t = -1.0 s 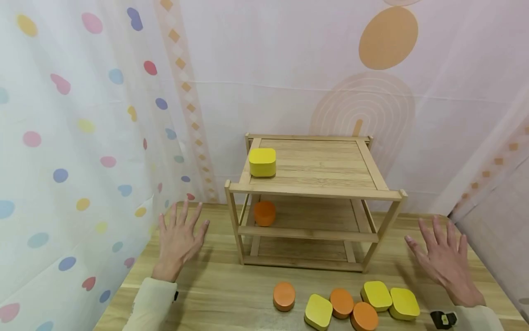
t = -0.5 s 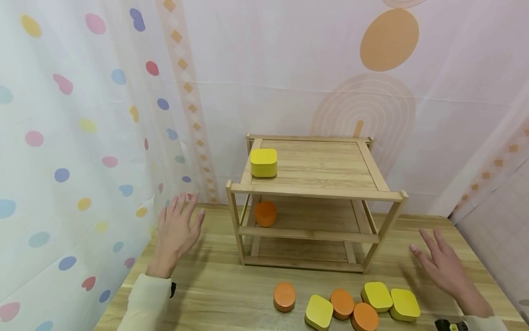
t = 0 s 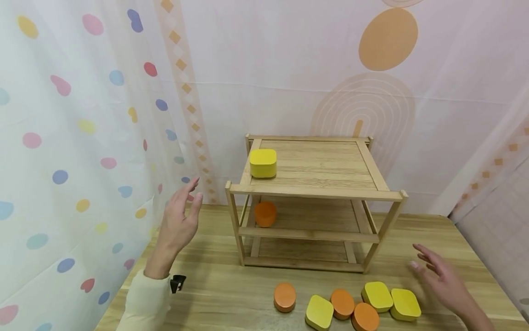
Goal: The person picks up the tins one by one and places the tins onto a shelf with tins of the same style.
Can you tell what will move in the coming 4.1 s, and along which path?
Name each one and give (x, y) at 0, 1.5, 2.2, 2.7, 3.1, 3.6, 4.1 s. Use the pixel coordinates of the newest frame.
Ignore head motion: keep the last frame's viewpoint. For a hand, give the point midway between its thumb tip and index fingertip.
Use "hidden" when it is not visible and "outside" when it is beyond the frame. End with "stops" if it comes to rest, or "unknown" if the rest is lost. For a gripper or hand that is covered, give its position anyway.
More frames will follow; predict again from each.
yellow square tin: (404, 304) (404, 304) (405, 301) (407, 294) (408, 283) (399, 271) (390, 257)
left hand: (190, 186) (232, 172) (231, 174) (231, 177) stops
right hand: (398, 251) (382, 292) (383, 293) (385, 285) (388, 275) (380, 265) (371, 251)

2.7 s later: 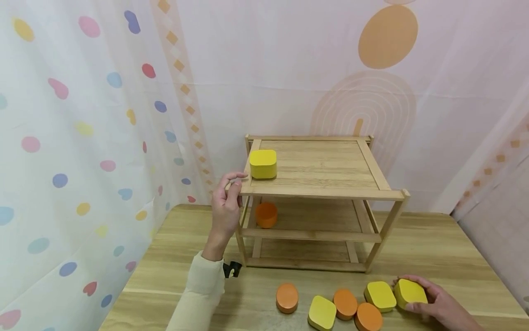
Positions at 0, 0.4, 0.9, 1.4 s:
yellow square tin: (410, 294) (411, 283) (402, 271) (393, 257)
right hand: (388, 285) (391, 275) (382, 265) (373, 251)

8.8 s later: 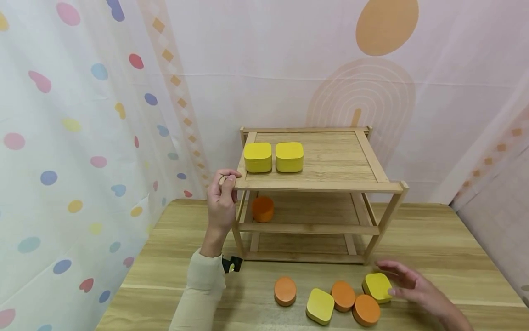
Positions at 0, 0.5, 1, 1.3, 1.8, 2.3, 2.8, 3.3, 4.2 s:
yellow square tin: (377, 287) (377, 287) (377, 288) (378, 287) (378, 286) (377, 285) (378, 282) (377, 275) (374, 261)
right hand: (370, 273) (366, 277) (364, 281) (364, 282) (363, 282) (364, 280) (363, 278) (362, 270) (360, 257)

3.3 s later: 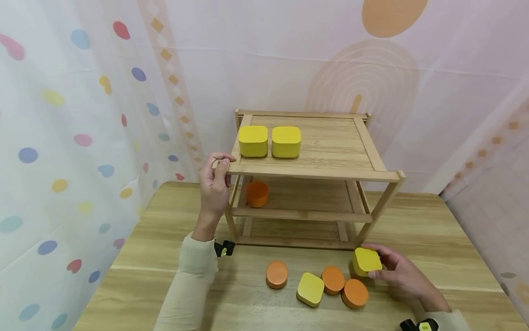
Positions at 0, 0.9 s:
yellow square tin: (367, 262) (365, 250)
right hand: (353, 258) (352, 245)

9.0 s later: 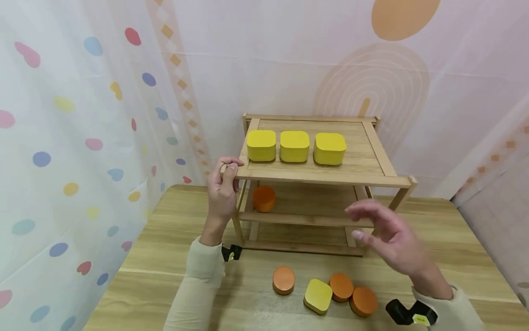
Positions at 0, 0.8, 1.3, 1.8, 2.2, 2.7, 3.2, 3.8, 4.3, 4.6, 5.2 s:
yellow square tin: (317, 296) (317, 296) (317, 296) (317, 296) (318, 296) (318, 297) (318, 296) (318, 290) (323, 275) (329, 265) (337, 254)
right hand: (340, 223) (312, 271) (306, 281) (302, 289) (301, 292) (302, 292) (303, 292) (303, 284) (308, 270) (314, 261) (323, 249)

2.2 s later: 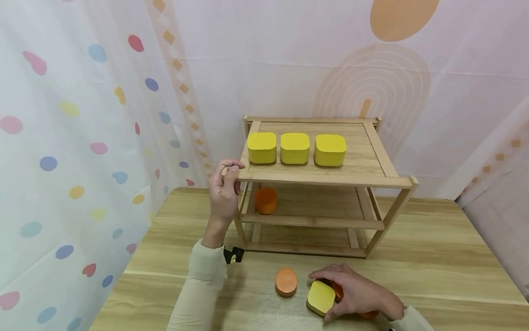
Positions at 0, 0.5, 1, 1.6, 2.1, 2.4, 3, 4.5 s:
yellow square tin: (321, 298) (320, 299) (320, 297) (320, 292) (325, 277) (331, 266) (339, 255) (353, 223)
right hand: (304, 294) (304, 294) (306, 294) (305, 286) (310, 271) (316, 262) (324, 250) (341, 219)

